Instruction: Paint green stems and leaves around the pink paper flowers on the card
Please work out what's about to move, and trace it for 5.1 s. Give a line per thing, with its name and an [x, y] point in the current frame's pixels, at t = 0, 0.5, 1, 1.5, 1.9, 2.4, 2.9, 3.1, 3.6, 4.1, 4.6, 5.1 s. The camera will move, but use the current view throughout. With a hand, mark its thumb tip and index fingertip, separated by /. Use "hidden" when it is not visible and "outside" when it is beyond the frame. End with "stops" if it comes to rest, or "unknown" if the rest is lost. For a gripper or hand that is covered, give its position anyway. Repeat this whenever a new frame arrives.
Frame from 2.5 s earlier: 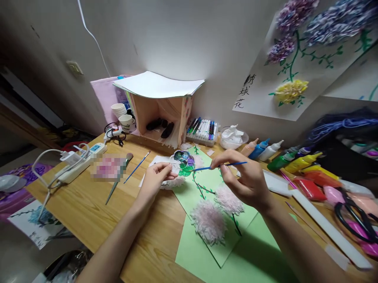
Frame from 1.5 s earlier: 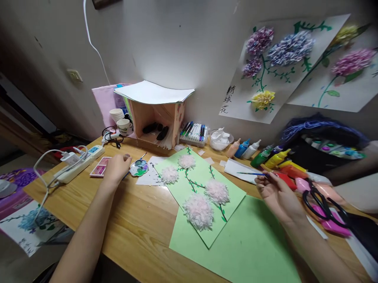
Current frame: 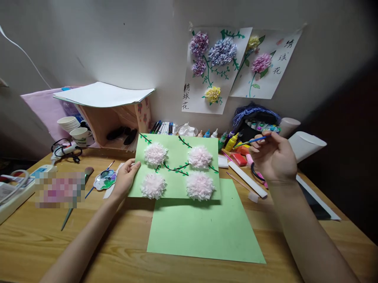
thin blue paintbrush: [256, 140] [244, 144] [222, 154] [217, 158] [214, 159] [209, 163] stops
green card with pink paper flowers: [176, 167] [187, 180] [187, 181] [187, 187] [184, 191] [184, 196] stops
left hand: [144, 163]/[143, 161] [154, 172]/[155, 169] [156, 175]/[157, 173] [156, 176]/[157, 175] [154, 177]/[155, 177] [155, 178]/[155, 181] stops
right hand: [270, 133]/[268, 135] [258, 138]/[250, 141] [219, 156]/[215, 156] [217, 159]/[213, 160] [212, 161]/[208, 161] [208, 164]/[205, 165] stops

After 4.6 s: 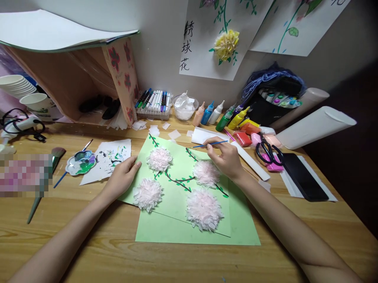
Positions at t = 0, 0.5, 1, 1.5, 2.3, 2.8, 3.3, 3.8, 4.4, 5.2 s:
thin blue paintbrush: [209, 145] [208, 144] [208, 145] [208, 145] [215, 144] [217, 141] [214, 145] [216, 149] [199, 160] [174, 171]
small flower-shaped paint palette: [81, 163] [81, 163] [81, 163] [81, 163] [81, 163] [81, 163] [81, 163] [86, 167] [125, 155] [141, 164]
left hand: [142, 162]/[141, 167] [142, 162]/[141, 168] [143, 162]/[140, 168] [142, 162]/[141, 168] [142, 162]/[143, 162] [144, 162]/[148, 159] [61, 158]/[60, 166] [75, 170]/[70, 172] [115, 155]/[110, 159] [133, 161]/[128, 164]
right hand: [208, 146]/[204, 147] [208, 146]/[204, 148] [208, 147]/[203, 149] [207, 147]/[203, 148] [216, 143]/[210, 148] [218, 140]/[212, 139] [214, 144]/[208, 145] [213, 146]/[207, 147] [199, 164]/[186, 161] [174, 174]/[163, 175]

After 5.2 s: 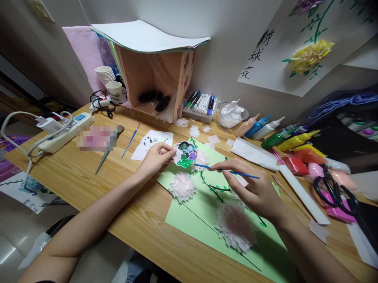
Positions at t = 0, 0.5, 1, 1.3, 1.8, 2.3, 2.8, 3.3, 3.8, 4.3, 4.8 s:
thin blue paintbrush: [224, 171] [236, 166] [255, 181] [250, 188] [245, 190] [243, 190] [243, 189] [248, 189] [244, 191] [253, 186] [231, 167]
small flower-shaped paint palette: [185, 155] [184, 154] [177, 146] [178, 146] [178, 146] [177, 146] [177, 146] [178, 146] [178, 146] [179, 148] [185, 153]
left hand: [180, 150]/[173, 152] [180, 150]/[173, 151] [172, 145]/[166, 144] [173, 144]/[166, 144] [172, 144]/[167, 144] [172, 144]/[167, 143] [171, 144]/[167, 144] [171, 144]/[167, 144] [171, 144]/[167, 143] [174, 145]/[167, 145] [179, 149]/[172, 151]
right hand: [224, 174]/[212, 171] [235, 168]/[222, 166] [247, 174]/[246, 179] [248, 180]/[241, 192] [241, 182]/[238, 194] [240, 182]/[237, 196] [239, 182]/[236, 195] [244, 181]/[239, 194] [239, 182]/[237, 196] [251, 180]/[240, 189] [223, 167]/[215, 168]

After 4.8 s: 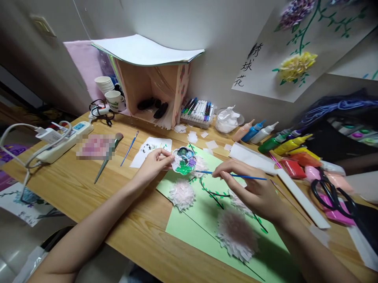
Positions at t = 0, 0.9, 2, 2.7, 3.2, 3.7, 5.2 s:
thin blue paintbrush: [229, 175] [227, 179] [270, 157] [243, 176] [239, 177] [239, 177] [241, 169]
small flower-shaped paint palette: [184, 160] [186, 164] [179, 154] [176, 151] stops
left hand: [178, 156]/[171, 158] [181, 159]/[174, 161] [174, 152]/[166, 152] [171, 149]/[164, 149] stops
right hand: [221, 174]/[214, 176] [224, 179]/[217, 180] [266, 155]/[255, 156] [239, 178]/[231, 178] [233, 178]/[228, 178] [236, 179]/[230, 180] [233, 170]/[226, 172]

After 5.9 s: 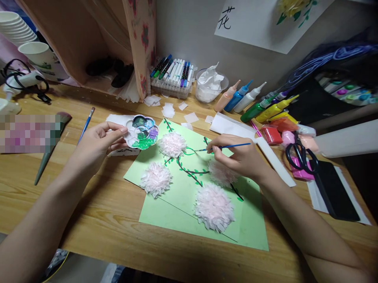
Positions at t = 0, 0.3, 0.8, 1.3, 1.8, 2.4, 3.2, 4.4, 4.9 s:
thin blue paintbrush: [221, 147] [223, 148] [227, 145] [207, 148] [206, 148] [222, 142] [217, 144] [228, 142] [240, 142]
small flower-shaped paint palette: [141, 132] [141, 132] [141, 132] [150, 142] [151, 145] [147, 138] [146, 137] [146, 136] [150, 140]
left hand: [130, 130]/[124, 131] [129, 131]/[123, 131] [131, 130]/[124, 131] [139, 137]/[134, 140] [142, 139]/[136, 143] [137, 135]/[131, 137] [136, 134]/[129, 136] [135, 134]/[130, 136] [140, 137]/[133, 139]
right hand: [215, 148]/[209, 152] [216, 149]/[211, 154] [218, 147]/[213, 152] [191, 151]/[181, 152] [192, 151]/[182, 153] [215, 142]/[209, 147] [212, 145]/[207, 150] [219, 143]/[214, 149] [220, 143]/[210, 141]

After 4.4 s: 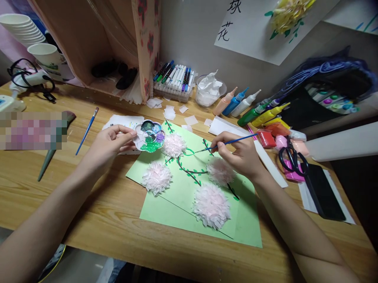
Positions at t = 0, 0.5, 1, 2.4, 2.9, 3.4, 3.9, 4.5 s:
thin blue paintbrush: [226, 143] [236, 142] [200, 150] [217, 147] [220, 145] [219, 145] [224, 144] [224, 144]
small flower-shaped paint palette: [149, 136] [153, 140] [153, 143] [152, 138] stops
left hand: [139, 133]/[134, 136] [143, 136]/[137, 139] [144, 138]/[139, 141] [142, 135]/[136, 136] stops
right hand: [218, 144]/[213, 149] [219, 143]/[210, 141] [188, 154]/[179, 154] [211, 150]/[205, 153] [213, 147]/[209, 150] [215, 147]/[210, 151] [220, 145]/[215, 150] [219, 146]/[215, 150]

